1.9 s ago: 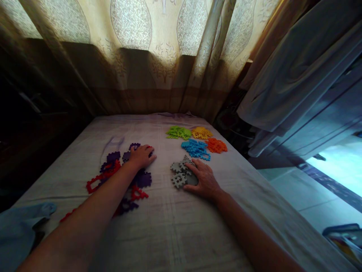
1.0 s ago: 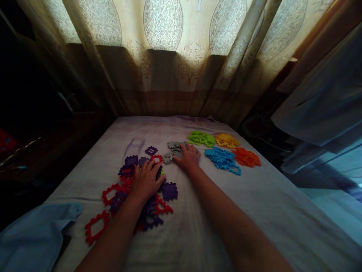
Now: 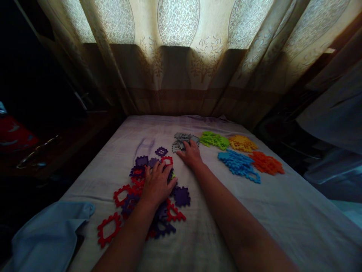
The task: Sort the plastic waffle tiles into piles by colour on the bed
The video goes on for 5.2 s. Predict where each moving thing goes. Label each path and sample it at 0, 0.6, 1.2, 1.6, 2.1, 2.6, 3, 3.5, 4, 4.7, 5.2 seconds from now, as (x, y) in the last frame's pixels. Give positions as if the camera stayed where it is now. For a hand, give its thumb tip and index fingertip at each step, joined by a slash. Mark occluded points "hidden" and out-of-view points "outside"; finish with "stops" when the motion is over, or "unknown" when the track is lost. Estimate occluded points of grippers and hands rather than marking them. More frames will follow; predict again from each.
lime green waffle tile: (174, 178) (174, 178) (174, 178) (173, 176) (174, 172) (217, 143) hidden hidden hidden hidden hidden
pile of red and purple waffle tiles: (144, 198) (144, 198) (148, 202) (152, 198) (150, 201) (150, 201) (150, 201) (158, 201) (158, 196) (162, 200) (162, 202)
solid purple square tile: (182, 196) (182, 196) (182, 196) (182, 196) (182, 196) (182, 196) (182, 196) (182, 196) (182, 196) (182, 196) (190, 206)
solid purple square tile: hidden hidden hidden (161, 217) (161, 217) (161, 217) (161, 217) (161, 217) (161, 217) (173, 224) (175, 213)
perforated purple square tile: hidden hidden hidden hidden hidden (130, 207) (130, 207) (144, 202) (126, 196) stops
perforated purple square tile: (161, 152) (161, 152) (161, 152) (161, 152) (161, 152) (161, 152) (161, 152) (161, 152) (162, 150) (166, 168) (166, 168)
right hand: (178, 152)/(183, 142) (183, 147)/(186, 140) (178, 177)/(175, 174) (173, 174)/(173, 169) (176, 170)/(177, 168) (209, 155)/(211, 149) (203, 160)/(199, 159) (198, 162)/(195, 161) (198, 162)/(194, 160) (195, 175)/(190, 172) (191, 214)/(189, 201)

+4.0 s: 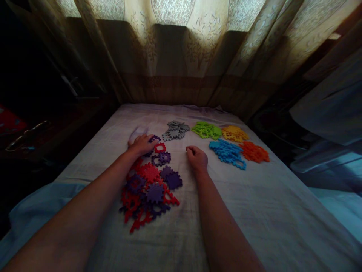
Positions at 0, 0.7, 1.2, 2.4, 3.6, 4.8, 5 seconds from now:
pile of red and purple waffle tiles: (149, 181) (150, 184) (150, 185) (144, 192) stops
solid purple square tile: (174, 181) (174, 181) (176, 183) (220, 201) hidden hidden hidden
solid purple square tile: (155, 193) (158, 203) (161, 194) (160, 198) (217, 189) (224, 203) hidden
perforated purple square tile: hidden hidden hidden hidden (157, 200) (171, 204) (210, 185)
perforated purple square tile: (154, 139) (156, 156) stops
left hand: (158, 141)/(154, 137) (154, 213)/(153, 180) (153, 209)/(152, 192) (140, 219)/(132, 196) (137, 210)/(129, 189) (153, 216)/(155, 199) (149, 212)/(151, 198)
right hand: (188, 150)/(185, 149) (184, 162)/(180, 159) (177, 195)/(176, 185) (169, 206)/(168, 190) (215, 192)/(223, 181) (181, 211)/(177, 205) (214, 191)/(213, 180)

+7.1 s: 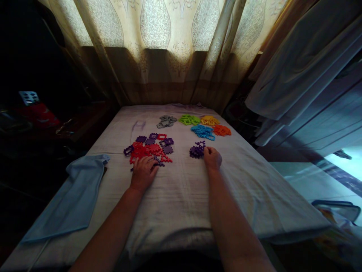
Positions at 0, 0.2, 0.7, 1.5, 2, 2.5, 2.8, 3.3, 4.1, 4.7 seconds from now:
purple triangle tile: (159, 164) (159, 164) (157, 160) (199, 145) (199, 146) hidden hidden hidden hidden hidden
purple triangle tile: hidden hidden (134, 168) (134, 168) (133, 166) (134, 160) (150, 163) (173, 153) (206, 155) (206, 155)
perforated purple square tile: (128, 150) (128, 150) (128, 150) (128, 150) (128, 150) (128, 150) (128, 150) (128, 150) (129, 149) (165, 156)
left hand: (156, 166)/(157, 164) (156, 166)/(157, 166) (158, 165)/(158, 164) (130, 165)/(129, 164) (133, 168)/(132, 165) (128, 160)/(126, 160) (143, 162)/(141, 163) (147, 162)/(145, 160) (129, 153)/(129, 153) (162, 162)/(163, 159)
right hand: (205, 148)/(204, 149) (205, 149)/(205, 148) (172, 158)/(171, 160) (205, 146)/(203, 151) (208, 148)/(206, 150) (199, 147)/(197, 148) (167, 161)/(166, 156) (177, 153)/(175, 154) (211, 150)/(209, 149) (178, 153)/(177, 152)

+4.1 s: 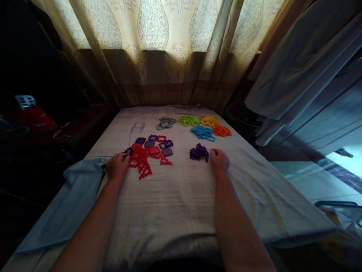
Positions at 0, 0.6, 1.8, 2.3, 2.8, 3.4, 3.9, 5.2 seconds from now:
perforated purple square tile: (128, 152) (165, 159) (169, 160) (198, 151) hidden hidden hidden hidden
solid purple square tile: (167, 152) (167, 152) (167, 152) (167, 152) (167, 152) (178, 146) (191, 147) hidden
perforated purple square tile: (169, 144) (169, 144) (169, 144) (169, 144) (169, 144) (169, 144) (169, 144) (192, 143)
left hand: (129, 156)/(128, 156) (161, 165)/(163, 162) (162, 167)/(161, 159) (168, 172)/(169, 164) (155, 166)/(154, 165) (153, 166)/(154, 164) (152, 166)/(154, 165) (148, 162)/(150, 161)
right hand: (212, 151)/(210, 151) (178, 155)/(177, 154) (171, 163)/(169, 160) (196, 153)/(197, 151) (168, 156)/(171, 151) (178, 151)/(180, 144) (190, 147)/(190, 143) (192, 145)/(194, 142)

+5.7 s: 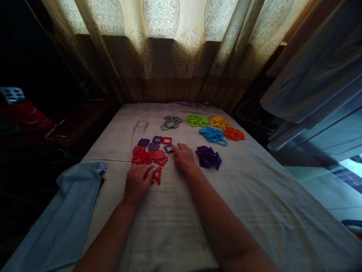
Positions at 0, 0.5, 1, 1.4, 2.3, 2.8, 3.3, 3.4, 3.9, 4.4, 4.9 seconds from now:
purple square frame tile: (169, 149) (181, 145) (200, 144) hidden hidden hidden hidden hidden hidden hidden hidden
solid purple square tile: (154, 147) (154, 147) (154, 147) (153, 147) (192, 141) hidden hidden hidden hidden hidden hidden
perforated purple square tile: (157, 140) (157, 140) (157, 140) (157, 140) (157, 140) (157, 140) (155, 138) (155, 139) (195, 147) hidden hidden
left hand: (153, 170)/(155, 167) (150, 169)/(152, 167) (135, 164)/(137, 161) (128, 162)/(127, 156) stops
right hand: (176, 153)/(171, 147) (183, 149)/(183, 148) (197, 145)/(196, 144) (157, 148)/(159, 146) (190, 143)/(193, 142) (186, 143)/(186, 140) (155, 142)/(155, 137) (155, 142)/(156, 137) (193, 152)/(194, 145) (160, 147)/(157, 142) (149, 144)/(149, 144)

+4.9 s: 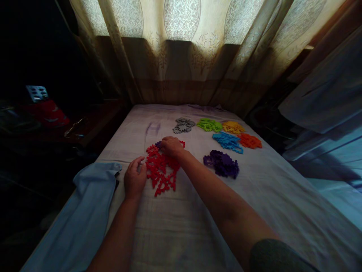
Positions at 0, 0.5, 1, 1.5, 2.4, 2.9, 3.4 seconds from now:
solid purple square tile: (159, 145) (200, 150) (206, 157) hidden hidden hidden hidden
pile of purple waffle tiles: (222, 164) (222, 164) (222, 164) (245, 167) (273, 166) (265, 164) (265, 164)
left hand: (143, 164)/(143, 158) (143, 164)/(143, 158) (143, 164)/(144, 158) (143, 164)/(143, 158) (144, 164)/(143, 158) (144, 164)/(144, 158) (164, 174)/(156, 157)
right hand: (163, 147)/(162, 147) (200, 154)/(198, 156) (206, 159)/(206, 159) (209, 162)/(207, 157) (245, 156)/(243, 153) (226, 161)/(222, 157) (177, 149)/(177, 145)

